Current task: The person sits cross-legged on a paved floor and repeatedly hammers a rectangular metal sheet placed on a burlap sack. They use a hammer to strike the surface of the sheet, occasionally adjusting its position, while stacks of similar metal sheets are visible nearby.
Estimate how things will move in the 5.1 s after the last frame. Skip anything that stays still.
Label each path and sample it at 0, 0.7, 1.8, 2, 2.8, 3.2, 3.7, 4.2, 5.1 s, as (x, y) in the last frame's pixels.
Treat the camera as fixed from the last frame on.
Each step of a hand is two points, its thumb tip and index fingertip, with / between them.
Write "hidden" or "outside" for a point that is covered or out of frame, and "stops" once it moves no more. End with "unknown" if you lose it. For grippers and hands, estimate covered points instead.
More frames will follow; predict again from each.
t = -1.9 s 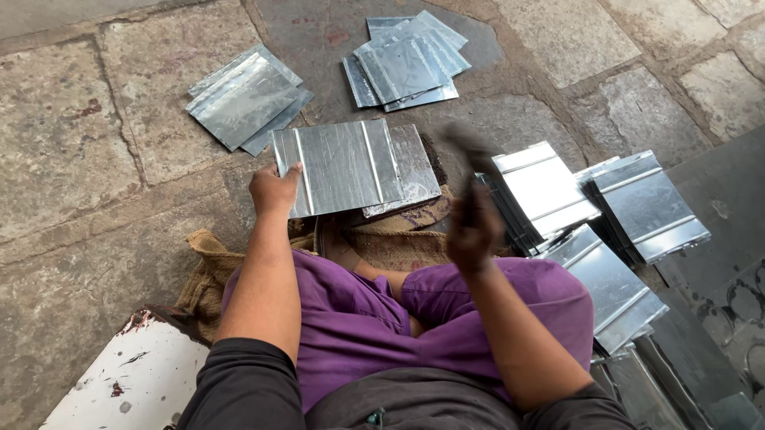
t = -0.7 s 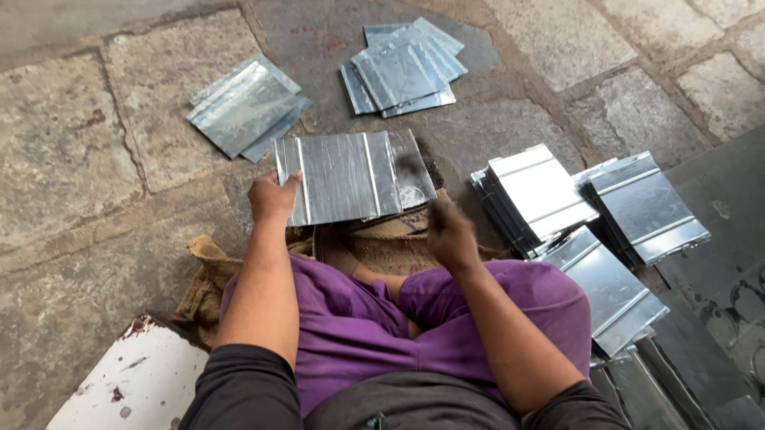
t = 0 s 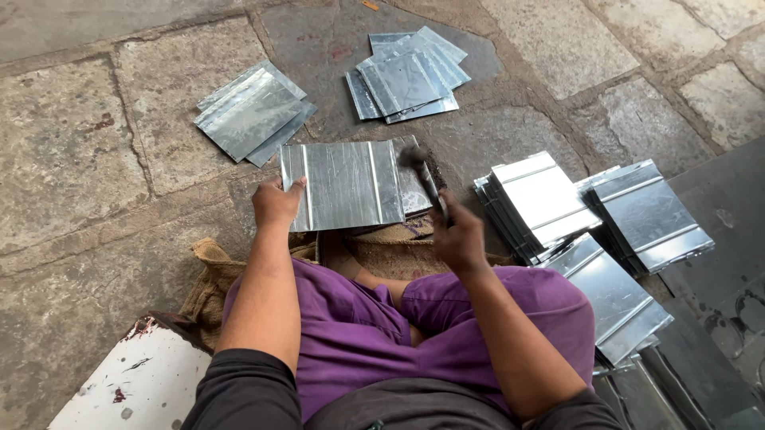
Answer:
ball-peen hammer: (427, 182) (454, 160) (451, 155) (500, 158) (421, 184) (449, 175) (464, 164) (464, 150) (422, 166)
ribbed rectangular metal sheet: (342, 185) (341, 186) (340, 190) (339, 192) (339, 196) (338, 194) (339, 196) (337, 198) (338, 203)
left hand: (305, 177)/(277, 179) (304, 181)/(275, 182) (302, 183)/(273, 184) (303, 183)/(273, 184) (303, 187)/(273, 186) (302, 189)/(275, 189) (303, 188)/(273, 189) (301, 190)/(271, 190) (302, 195)/(272, 195)
right hand: (434, 209)/(438, 190) (453, 195)/(455, 187) (452, 195)/(459, 175) (473, 195)/(476, 182) (427, 208)/(431, 194) (439, 201)/(439, 187) (450, 192)/(453, 180) (451, 183)/(451, 172) (425, 194)/(428, 183)

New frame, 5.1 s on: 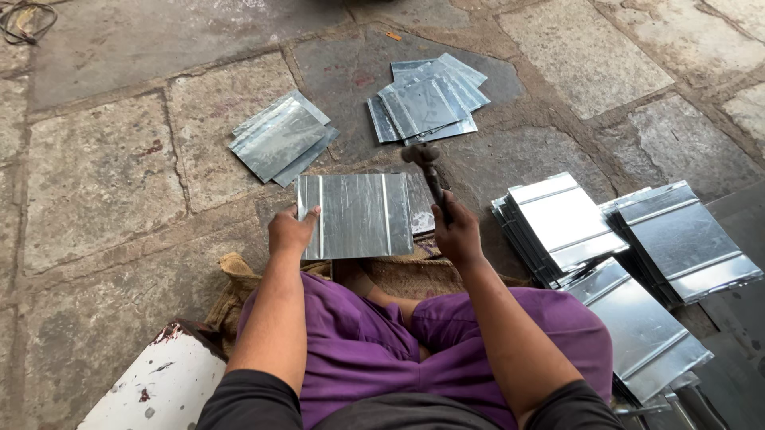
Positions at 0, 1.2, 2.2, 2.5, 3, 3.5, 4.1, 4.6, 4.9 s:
ball-peen hammer: (432, 179) (448, 204) (428, 172) (416, 202) (420, 202) (438, 193) (435, 215) (642, 189) (491, 168)
ribbed rectangular metal sheet: (354, 215) (355, 186) (337, 194) (338, 193) (340, 192) (341, 192) (343, 190) (364, 204) (367, 212)
left hand: (320, 207)/(294, 208) (319, 194)/(330, 211) (303, 193)/(279, 200) (304, 195)/(293, 203) (307, 192)/(280, 197) (307, 194)/(296, 197) (313, 190)/(282, 184) (336, 202)/(312, 192) (339, 206)/(316, 191)
right hand: (434, 206)/(438, 196) (447, 227)/(455, 213) (430, 205)/(433, 201) (423, 220)/(428, 203) (429, 225)/(435, 209) (440, 223)/(447, 208) (441, 238)/(446, 230) (600, 183)/(579, 177) (462, 199)/(461, 195)

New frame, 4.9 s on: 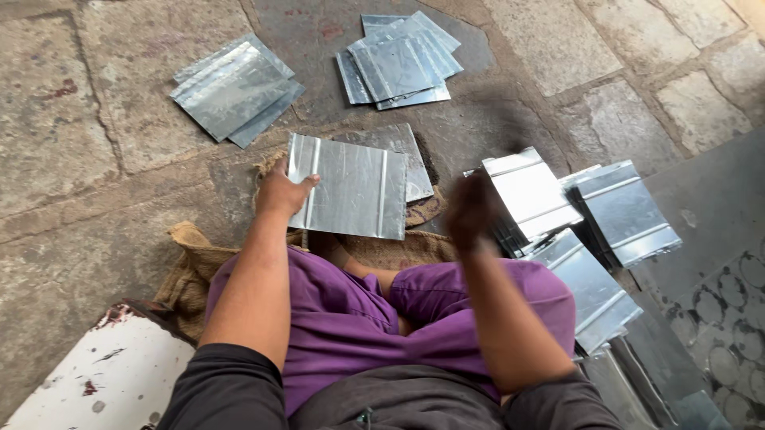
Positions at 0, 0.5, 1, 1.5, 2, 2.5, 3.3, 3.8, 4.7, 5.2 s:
ball-peen hammer: (490, 149) (650, 116) (525, 67) (434, 139) (408, 179) (578, 178) (410, 178) (534, 183) (433, 144) (407, 188)
right hand: (458, 180)/(456, 175) (542, 151)/(525, 157) (512, 131)/(507, 122) (445, 176)/(443, 174) (412, 199)/(417, 192) (493, 184)/(490, 171) (418, 198)/(420, 190) (492, 201)/(487, 192) (449, 186)/(451, 172) (416, 212)/(420, 198)

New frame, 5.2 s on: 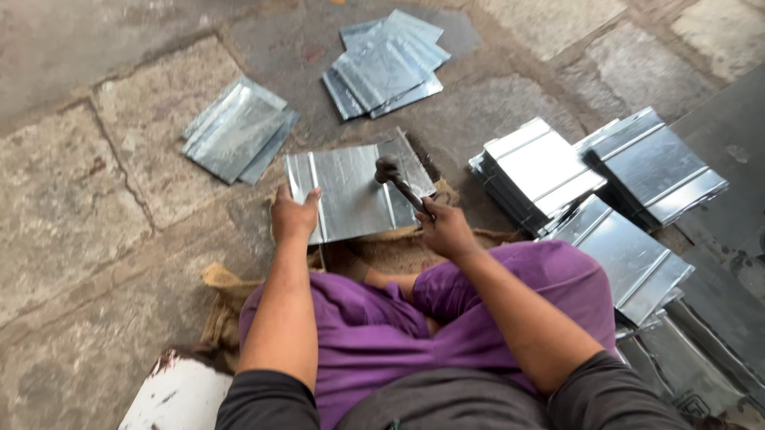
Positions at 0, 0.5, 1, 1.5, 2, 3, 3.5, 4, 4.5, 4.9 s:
ball-peen hammer: (404, 190) (514, 173) (520, 79) (421, 143) (406, 182) (633, 151) (531, 67) (425, 135) (407, 188) (626, 193)
ribbed rectangular metal sheet: (351, 192) (351, 186) (347, 183) (344, 185) (345, 184) (339, 181) (339, 180) (334, 174) (338, 176) (337, 180)
left hand: (319, 191)/(296, 188) (318, 185)/(281, 181) (314, 184)/(280, 180) (312, 186)/(275, 184) (309, 184)/(275, 182) (306, 184)/(272, 182) stops
right hand: (417, 212)/(419, 197) (468, 198)/(465, 177) (505, 157)/(501, 144) (445, 182)/(441, 179) (432, 199)/(433, 198) (517, 190)/(525, 161) (501, 158)/(501, 144) (443, 189)/(443, 192) (422, 218)/(424, 203) (501, 208)/(497, 186)

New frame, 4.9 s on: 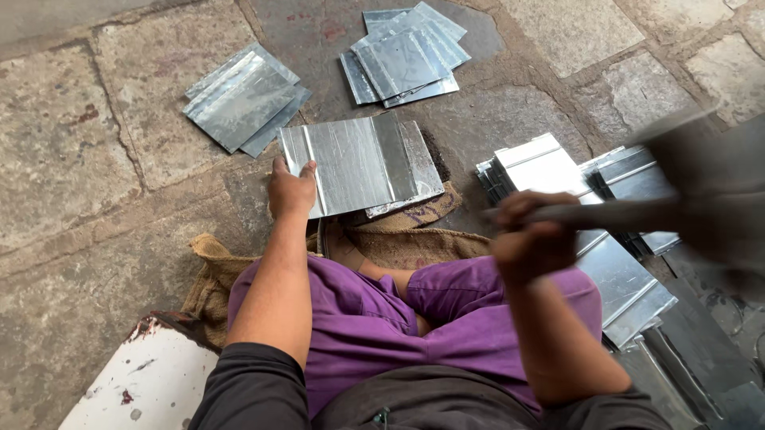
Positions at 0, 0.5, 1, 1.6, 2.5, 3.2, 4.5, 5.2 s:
ball-peen hammer: (651, 215) (599, 124) (469, 137) (492, 147) (425, 207) (418, 204) (429, 160) (412, 184)
right hand: (524, 214)/(521, 192) (538, 200)/(534, 180) (476, 193)/(479, 178) (483, 204)/(481, 186) (440, 233)/(443, 216) (432, 225)/(432, 212) (436, 198)/(434, 194) (428, 209)/(432, 197)

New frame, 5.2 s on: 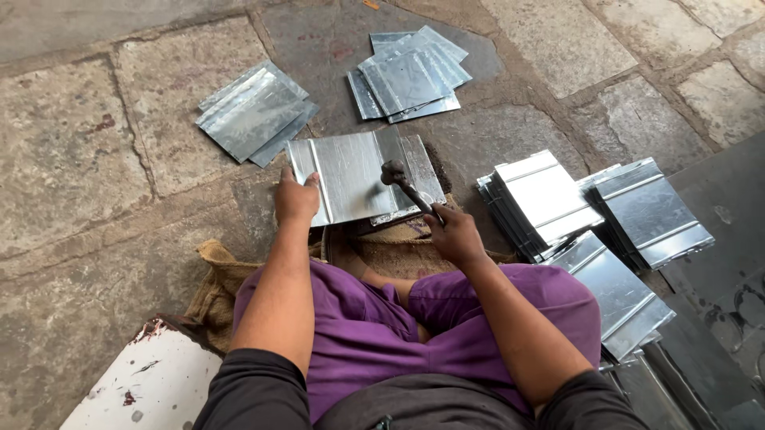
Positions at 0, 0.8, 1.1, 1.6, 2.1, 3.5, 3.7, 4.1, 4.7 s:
ball-peen hammer: (411, 193) (453, 187) (459, 182) (448, 171) (433, 192) (406, 200) (496, 163) (431, 182) (433, 167)
ribbed rectangular metal sheet: (351, 177) (356, 164) (363, 178) (356, 178) (344, 187) (337, 165) (340, 170) (342, 176) (346, 173)
left hand: (316, 174)/(285, 168) (316, 162)/(316, 174) (312, 193)/(329, 184) (313, 206)/(302, 212) (320, 186)/(277, 186) (313, 169)/(280, 180) (314, 172)/(284, 182) (313, 171)/(275, 174) (318, 174)/(281, 170)
right hand: (426, 218)/(431, 206) (449, 210)/(454, 212) (455, 206)/(459, 208) (447, 206)/(450, 197) (439, 216)/(447, 196) (424, 215)/(424, 202) (481, 203)/(483, 180) (440, 208)/(443, 204) (440, 206)/(445, 189)

